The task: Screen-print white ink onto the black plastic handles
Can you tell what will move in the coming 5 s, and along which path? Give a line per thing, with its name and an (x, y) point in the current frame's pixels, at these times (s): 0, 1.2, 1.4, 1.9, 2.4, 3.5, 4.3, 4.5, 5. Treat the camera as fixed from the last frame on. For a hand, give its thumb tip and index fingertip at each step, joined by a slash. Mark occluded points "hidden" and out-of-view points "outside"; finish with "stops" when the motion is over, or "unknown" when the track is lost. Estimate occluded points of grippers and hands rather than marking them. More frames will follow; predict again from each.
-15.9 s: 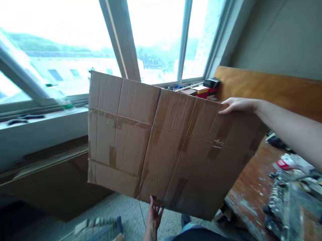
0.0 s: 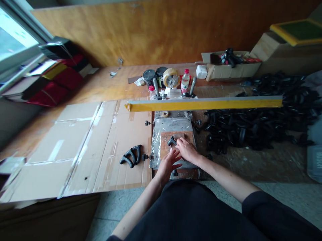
hinged printing screen with yellow edge: (201, 104) (201, 104) (205, 101) (185, 142) (184, 141) (206, 100) (184, 101) stops
ink-covered squeegee: (175, 94) (175, 94) (175, 94) (175, 94) (177, 148) hidden (167, 95) stops
black plastic handle: (138, 151) (138, 151) (138, 151) (138, 151) (138, 151) (138, 151) (131, 151) (130, 150) (128, 146)
black plastic handle: (173, 141) (132, 167) (129, 167) (122, 168) (122, 168) (122, 168) (122, 168) (122, 168) (119, 165)
black plastic handle: hidden (175, 141) (174, 143) hidden hidden (178, 141) (125, 179) (126, 175) (125, 171)
left hand: (173, 148)/(179, 149) (138, 143)/(138, 153) (136, 113)/(148, 114) (159, 148)/(157, 141) (161, 149)/(159, 144) (140, 107)/(153, 107) (123, 175)/(130, 178) (125, 172)/(131, 176) (124, 168)/(131, 172)
right hand: (177, 146)/(177, 147) (182, 142)/(176, 141) (174, 148)/(169, 140) (203, 118)/(201, 113) (183, 146)/(180, 149) (190, 131)/(193, 134) (137, 155)/(137, 154) (131, 158)/(137, 154) (134, 151)/(136, 145)

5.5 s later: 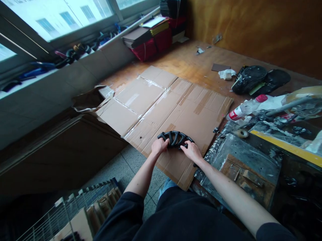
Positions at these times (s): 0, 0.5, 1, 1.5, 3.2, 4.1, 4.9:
hinged printing screen with yellow edge: (289, 142) (289, 142) (289, 142) (289, 142) (289, 142) (289, 142) outside
black plastic handle: (188, 139) (188, 137) (189, 137) (188, 137) (200, 84) (204, 92) (204, 92)
black plastic handle: (182, 139) (182, 138) (182, 138) (182, 138) (195, 83) (198, 89) (198, 89)
black plastic handle: (177, 138) (175, 137) (175, 136) (175, 137) (191, 81) (193, 88) (193, 88)
black plastic handle: (171, 137) (169, 136) (168, 134) (168, 136) (187, 79) (189, 86) (189, 86)
black plastic handle: (164, 137) (162, 135) (161, 133) (160, 136) (182, 78) (185, 85) (185, 85)
left hand: (169, 139)/(166, 144) (171, 140)/(164, 141) (170, 140)/(161, 139) (165, 140)/(161, 143) (190, 94)/(186, 87) (182, 145)/(178, 139) (310, 164)/(296, 158)
right hand: (182, 146)/(185, 143) (184, 144)/(187, 143) (184, 144)/(187, 142) (183, 144)/(186, 142) (184, 153)/(182, 147) (297, 224)/(282, 212) (255, 192)/(245, 182)

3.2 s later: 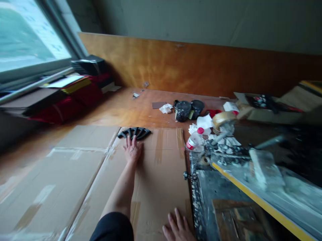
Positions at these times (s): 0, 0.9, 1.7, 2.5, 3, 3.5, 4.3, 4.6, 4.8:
hinged printing screen with yellow edge: (267, 194) (267, 194) outside (269, 240) outside outside outside stops
ink-covered squeegee: (266, 171) (266, 171) (266, 171) (267, 231) outside (257, 162) stops
black plastic handle: (146, 133) (154, 139) stops
black plastic handle: (141, 133) (146, 138) stops
black plastic handle: (135, 133) (141, 139) stops
black plastic handle: (129, 133) (135, 139) stops
black plastic handle: (123, 134) (128, 140) stops
black plastic handle: hidden hidden hidden hidden hidden hidden hidden (317, 219) outside
left hand: (141, 143)/(134, 137) (160, 238)/(150, 228) outside/(272, 216) outside/(216, 223) outside/(215, 223) outside outside unknown
right hand: (169, 238)/(162, 227) (295, 232)/(280, 227) (260, 240)/(245, 232) (261, 228)/(256, 228) outside (289, 184)/(276, 172) (288, 228)/(281, 222) (300, 223)/(296, 218) (286, 235)/(278, 228)

